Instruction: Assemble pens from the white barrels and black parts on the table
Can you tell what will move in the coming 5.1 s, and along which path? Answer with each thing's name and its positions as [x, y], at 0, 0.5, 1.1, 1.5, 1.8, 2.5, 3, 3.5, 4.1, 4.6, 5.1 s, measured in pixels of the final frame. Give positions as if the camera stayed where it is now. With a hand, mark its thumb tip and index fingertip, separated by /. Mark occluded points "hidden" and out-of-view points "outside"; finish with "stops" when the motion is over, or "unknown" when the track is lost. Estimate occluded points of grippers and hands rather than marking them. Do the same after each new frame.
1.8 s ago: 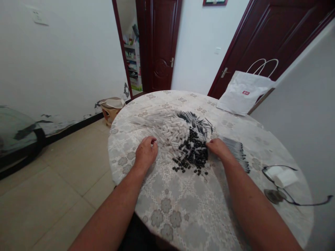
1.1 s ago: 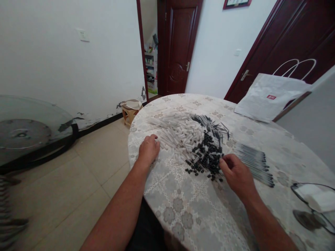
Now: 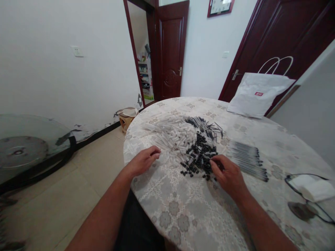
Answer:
translucent white pen barrel: [156, 152] [187, 140] [186, 142] [184, 142] [184, 141] [184, 139] [187, 142] [197, 149] [200, 158] [190, 145] [191, 146]
thin black ink refill: [208, 158] [215, 143] [212, 145] [210, 147] [210, 146] [211, 146] [211, 147] [203, 153] hidden hidden hidden
left hand: [159, 155]/[161, 156] [186, 143]/[185, 140] [183, 138]/[180, 136] [182, 138]/[178, 135] [183, 138]/[178, 134] [182, 138]/[177, 134] [184, 139]/[179, 134] [193, 144]/[191, 142] [202, 158]/[201, 159] [192, 144]/[191, 145] [193, 144]/[191, 145]
right hand: [212, 163]/[211, 163] [236, 151]/[237, 150] [233, 151]/[233, 150] [232, 151]/[231, 151] [231, 151]/[232, 151] [233, 152]/[233, 152] [231, 153]/[231, 152] [212, 160]/[213, 158] [209, 173]/[210, 171] [222, 176]/[219, 175] [219, 173]/[216, 173]

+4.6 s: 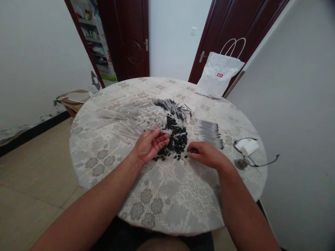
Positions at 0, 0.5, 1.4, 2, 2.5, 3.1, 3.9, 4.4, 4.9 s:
translucent white pen barrel: [159, 131] [160, 131] [164, 134] [164, 134] [164, 136] [164, 137] [165, 137] stops
small black pen end cap: hidden [184, 146] [178, 137] [178, 138] [180, 140] [179, 142] stops
left hand: [161, 130]/[160, 130] [161, 129]/[159, 130] [166, 133]/[162, 133] [167, 135]/[164, 134] [170, 137]/[167, 136] [171, 138]/[169, 138] stops
right hand: [190, 155]/[188, 154] [188, 153]/[185, 153] [179, 140]/[180, 138] [178, 142]/[179, 139] [181, 140]/[179, 144] [181, 141]/[180, 150] [181, 145]/[180, 146] [181, 144]/[180, 147] [181, 144]/[179, 150]

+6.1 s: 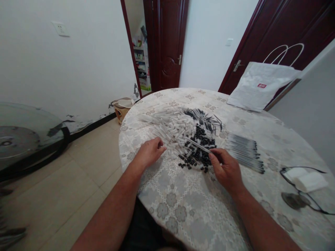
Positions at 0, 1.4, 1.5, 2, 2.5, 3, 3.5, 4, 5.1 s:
translucent white pen barrel: [199, 146] [204, 140] [203, 140] [204, 143] [203, 143] [215, 152] [242, 161] [238, 159] hidden
clear pen tip: [164, 146] [188, 130] [188, 131] [188, 131] [189, 133] hidden hidden hidden hidden
left hand: [165, 148]/[163, 148] [190, 129]/[187, 127] [190, 129]/[187, 128] [189, 129]/[186, 129] [190, 130]/[187, 131] [207, 149]/[204, 149] [186, 133]/[184, 134] [178, 131]/[176, 131] [174, 131]/[173, 131]
right hand: [210, 155]/[209, 153] [214, 153]/[212, 150] [213, 154]/[211, 150] [211, 156]/[207, 152] [212, 150]/[211, 153] [214, 158]/[212, 158] [246, 167]/[242, 166] [241, 163]/[238, 161] [234, 161]/[231, 159]

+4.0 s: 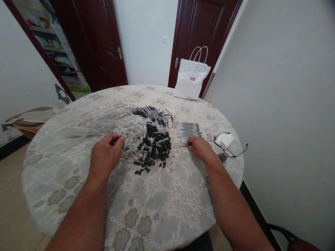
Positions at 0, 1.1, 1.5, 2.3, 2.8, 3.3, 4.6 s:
translucent white pen barrel: [187, 145] hidden hidden [192, 153] stops
translucent white pen barrel: hidden hidden hidden hidden hidden [86, 163] [132, 139]
left hand: [124, 139]/[123, 139] [119, 140]/[120, 141] [101, 147]/[105, 145] [95, 164]/[93, 167] [90, 170]/[87, 168] [93, 167]/[90, 172] [134, 135]/[134, 139]
right hand: [191, 147]/[189, 147] [186, 147]/[184, 147] [182, 148]/[181, 148] [172, 148]/[172, 148] [174, 136]/[175, 137] [168, 134]/[171, 132] [168, 132]/[169, 136]

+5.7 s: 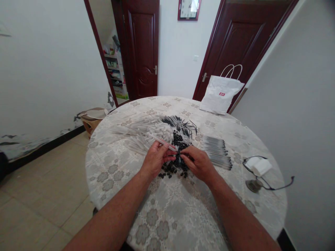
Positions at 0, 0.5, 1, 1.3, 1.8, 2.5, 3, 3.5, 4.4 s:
translucent white pen barrel: [167, 145] [172, 151] [178, 156] [166, 145] [167, 145] [167, 147] [169, 147] [169, 148] [169, 150]
small black pen end cap: hidden hidden hidden hidden [195, 157] [187, 150] [181, 150] [181, 150] [183, 153]
left hand: [170, 144]/[167, 145] [177, 150]/[173, 152] [180, 154]/[178, 156] [165, 142]/[167, 145] [166, 143]/[167, 144] [170, 146]/[167, 146] [172, 147]/[168, 147] [173, 147]/[170, 148] [176, 150]/[173, 151]
right hand: [183, 157]/[180, 156] [187, 155]/[184, 156] [202, 142]/[195, 142] [204, 150]/[202, 150] [199, 162]/[195, 162] [189, 151]/[187, 149] [183, 152]/[182, 150] [182, 153]/[182, 150] [185, 153]/[185, 161]

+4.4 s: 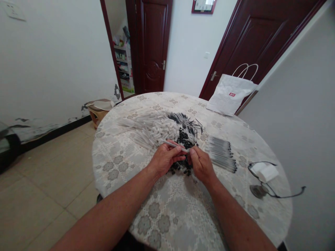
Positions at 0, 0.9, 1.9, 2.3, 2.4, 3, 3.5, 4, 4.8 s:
clear pen tip: hidden hidden hidden hidden hidden hidden [147, 155] [157, 140] [159, 141]
left hand: [182, 147]/[179, 147] [181, 146]/[177, 147] [183, 147]/[179, 149] [148, 148]/[147, 149] [145, 151]/[143, 152] [155, 161]/[153, 161] [145, 161]/[147, 160] [157, 141]/[155, 138] [160, 141]/[158, 140]
right hand: [191, 150]/[190, 159] [189, 153]/[189, 155] [186, 155]/[185, 154] [190, 152]/[189, 150] [190, 152]/[189, 150] [192, 153]/[190, 150] [192, 153]/[190, 150] [193, 155]/[192, 153] [184, 158]/[181, 154]

